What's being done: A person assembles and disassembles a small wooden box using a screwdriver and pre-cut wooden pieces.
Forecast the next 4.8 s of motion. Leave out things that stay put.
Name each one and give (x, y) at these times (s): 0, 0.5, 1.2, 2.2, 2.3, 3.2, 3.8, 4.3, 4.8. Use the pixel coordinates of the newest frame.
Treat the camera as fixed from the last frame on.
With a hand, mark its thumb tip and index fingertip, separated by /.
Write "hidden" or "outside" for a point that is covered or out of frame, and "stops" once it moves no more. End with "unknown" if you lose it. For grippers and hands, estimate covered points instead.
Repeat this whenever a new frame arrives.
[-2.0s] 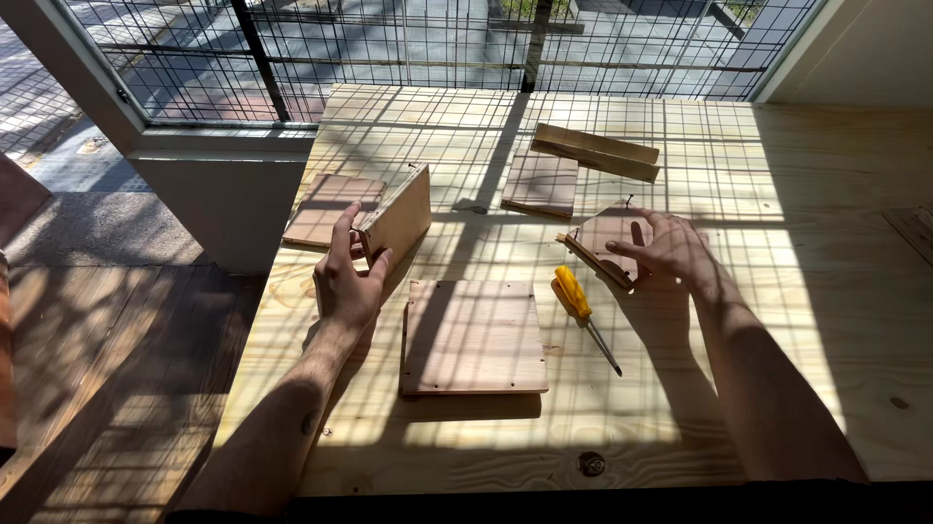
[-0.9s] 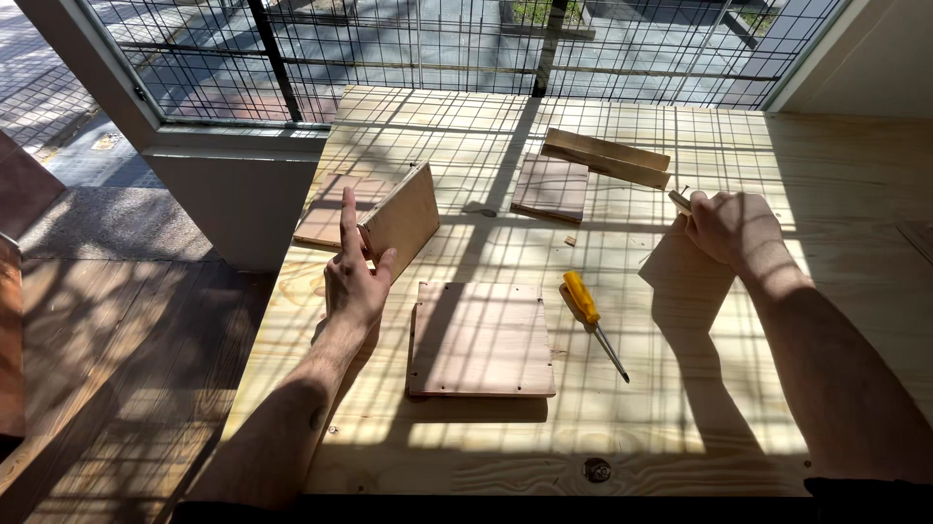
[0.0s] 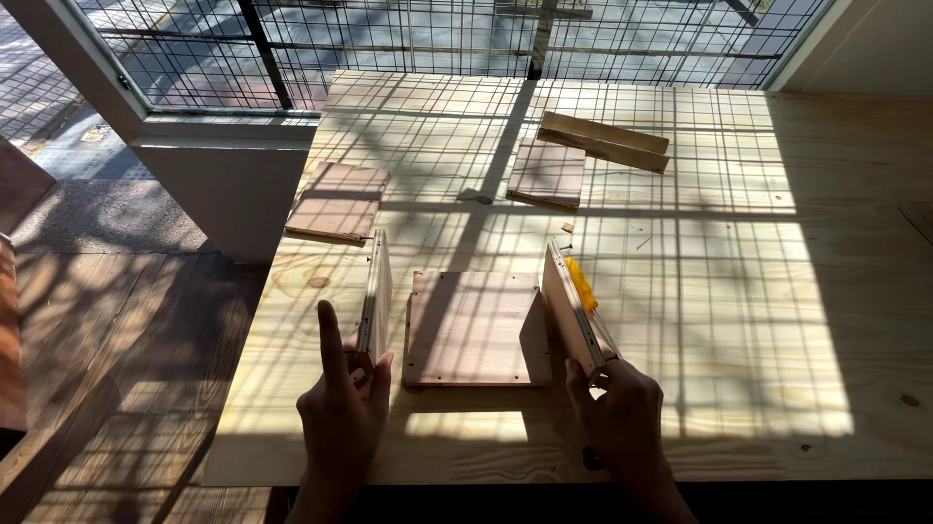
square plywood panel with black screws: (376, 301) (398, 300) stops
small plain plywood panel: (338, 201) (338, 201) (338, 201) (338, 201) (338, 201) (338, 201) (338, 201) (339, 203) (333, 224)
left hand: (386, 359)/(322, 312) (414, 360)/(349, 306) (374, 336)/(345, 291) (418, 358)/(391, 307) (422, 360)/(388, 306) (432, 378)/(383, 313) (358, 229)/(296, 197) (374, 233)/(309, 193) (352, 248)/(317, 219)
right hand: (571, 364)/(585, 383) (551, 362)/(560, 382) (561, 371)/(575, 384) (543, 360)/(563, 371) (544, 362)/(568, 379) (565, 406)/(585, 376) (573, 369)/(583, 349) (565, 365)/(581, 378) (572, 363)/(590, 377)

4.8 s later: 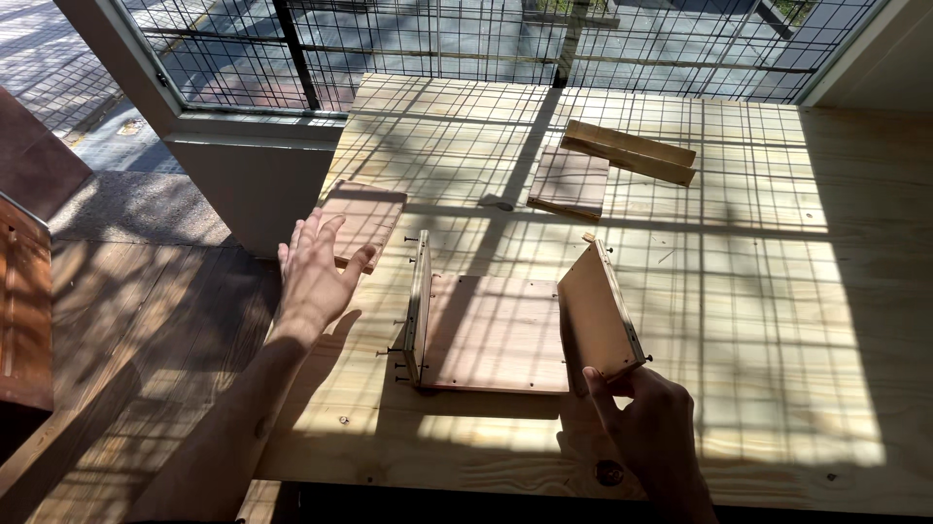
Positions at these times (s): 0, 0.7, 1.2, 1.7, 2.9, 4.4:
square plywood panel with black screws: (418, 307) (402, 301) (401, 303) (382, 305) (378, 302) (447, 289)
rectangular plywood panel with screws: (599, 313) (688, 297) (682, 303) (675, 321) stops
left hand: (373, 249)/(341, 219) (415, 358)/(392, 301) (402, 360)/(387, 306) (377, 338)/(372, 343) (342, 325)/(353, 319) (411, 336)/(442, 302)
right hand: (589, 374)/(607, 390) (704, 335)/(690, 353) (727, 329)/(687, 350) (579, 381)/(577, 336) (550, 336)/(560, 286) (552, 330)/(564, 286)

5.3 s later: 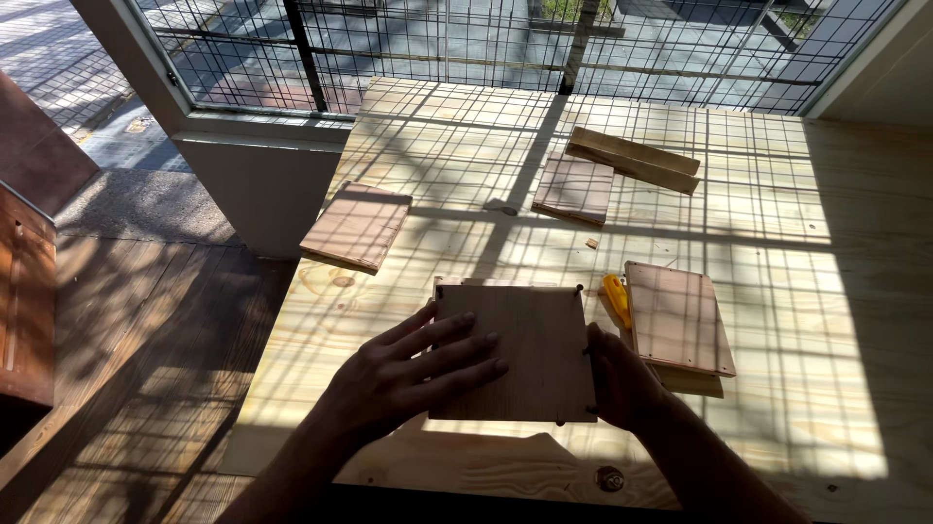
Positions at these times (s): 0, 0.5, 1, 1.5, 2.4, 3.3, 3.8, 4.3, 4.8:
square plywood panel with black screws: (513, 352) (588, 270) (655, 247) (598, 225) (544, 287) (543, 389) stops
large plywood base panel with screws: (503, 282) (505, 336) (547, 326) (541, 327) (548, 374) (549, 474) (549, 465) stops
left hand: (458, 370)/(498, 361) (428, 354)/(480, 309) (541, 319)/(545, 293) (512, 339)/(508, 306) (502, 388)/(516, 354) (495, 408)/(491, 387) (497, 407)/(489, 370) (496, 402)/(488, 373) (500, 403)/(487, 378)
right hand: (591, 325)/(553, 364) (617, 286)/(618, 297) (687, 268)/(682, 286) (645, 236)/(647, 258) (583, 295)/(571, 267) (578, 416)/(569, 374) (575, 397)/(569, 352) (581, 401)/(568, 349) (582, 397)/(567, 344)

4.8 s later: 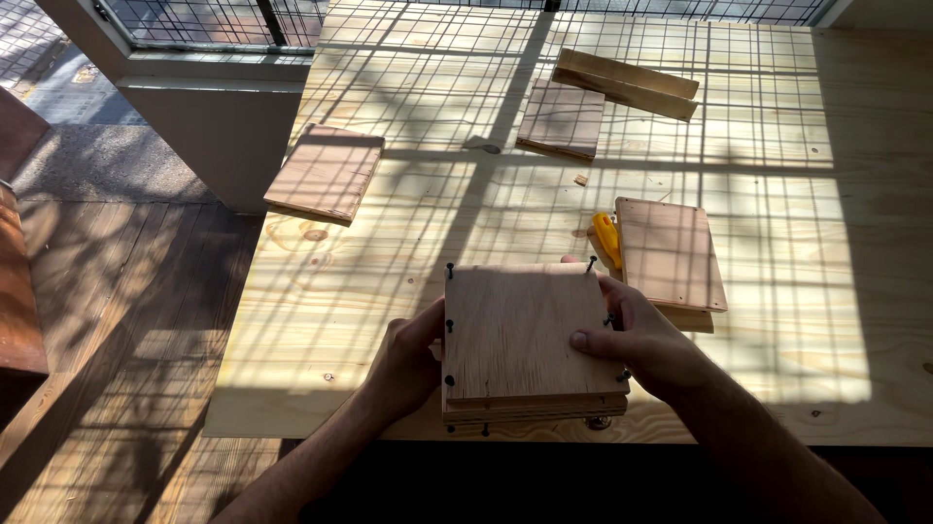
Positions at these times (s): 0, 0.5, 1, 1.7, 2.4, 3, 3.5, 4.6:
square plywood panel with black screws: (529, 332) (529, 332) (529, 333) (530, 335) (587, 272) (609, 262) (586, 281) (536, 337)
large plywood base panel with screws: (534, 410) (533, 411) (534, 412) (534, 413) (519, 394) (467, 302) (517, 365) (542, 275)
left hand: (484, 354)/(469, 329) (480, 355)/(470, 327) (483, 357)/(471, 330) (488, 355)/(469, 333) (476, 380)/(498, 359) (481, 328)/(497, 316) (464, 422)/(478, 346) (481, 395)/(457, 344)
right hand: (568, 344)/(553, 290) (567, 343)/(554, 296) (562, 348)/(550, 296) (570, 345)/(551, 293) (633, 293)/(638, 274) (651, 285)/(647, 295) (625, 309)/(631, 279) (567, 376)/(617, 286)

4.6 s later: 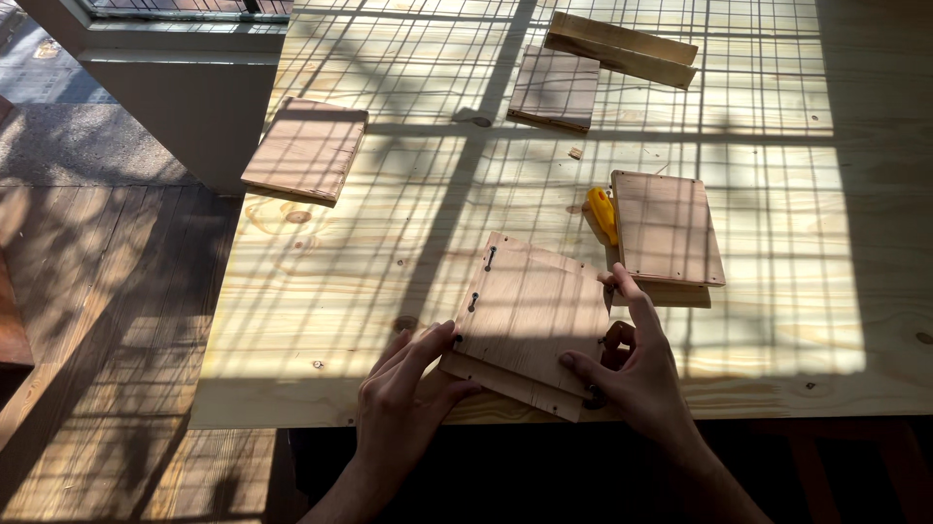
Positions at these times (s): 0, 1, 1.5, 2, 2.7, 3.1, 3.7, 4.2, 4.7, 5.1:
square plywood panel with black screws: (532, 320) (524, 332) (523, 333) (524, 331) (526, 335) (534, 333) (537, 376) (521, 325) (428, 255) (370, 235)
large plywood base panel with screws: (513, 387) (513, 387) (513, 387) (513, 387) (513, 387) (513, 387) (513, 387) (513, 387) (532, 318) (559, 260)
left hand: (477, 381)/(451, 330) (452, 369)/(441, 344) (449, 368)/(439, 346) (451, 369)/(438, 347) (467, 350)/(456, 312) (467, 362)/(453, 308) (467, 365)/(454, 345) (458, 338)/(461, 328) (403, 300)/(386, 266) (376, 288)/(348, 280)
right hand: (564, 359)/(615, 265) (553, 368)/(604, 274) (550, 371)/(603, 280) (551, 371)/(603, 279) (577, 377)/(601, 314) (578, 380)/(624, 317) (570, 414)/(614, 395) (578, 367)/(614, 307) (498, 406)/(489, 367) (556, 308)/(525, 284)

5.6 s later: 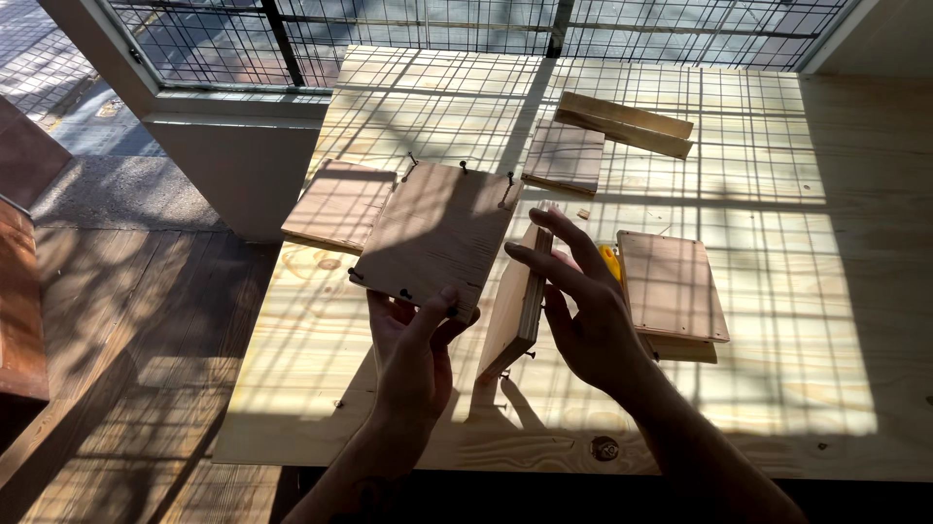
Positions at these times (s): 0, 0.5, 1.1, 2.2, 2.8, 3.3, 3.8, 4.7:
square plywood panel with black screws: (437, 240) (473, 241) (442, 243) (427, 257) (438, 253) (437, 250) (436, 251) (454, 231)
yellow-handled screwdriver: (611, 263) (611, 263) (611, 263) (660, 281) (647, 351) (600, 343) (617, 350) (614, 370)
left hand: (452, 294)/(414, 266) (478, 296)/(456, 272) (448, 271)/(420, 265) (436, 288)/(415, 268) (453, 286)/(433, 270) (452, 285)/(429, 261) (446, 286)/(422, 267) (452, 262)/(434, 246)
right hand: (560, 282)/(512, 247) (485, 346)/(535, 270) (581, 327)/(591, 260) (768, 297)/(659, 290) (651, 376)/(641, 328) (604, 369)/(591, 318) (619, 366)/(609, 326) (636, 393)/(633, 373)

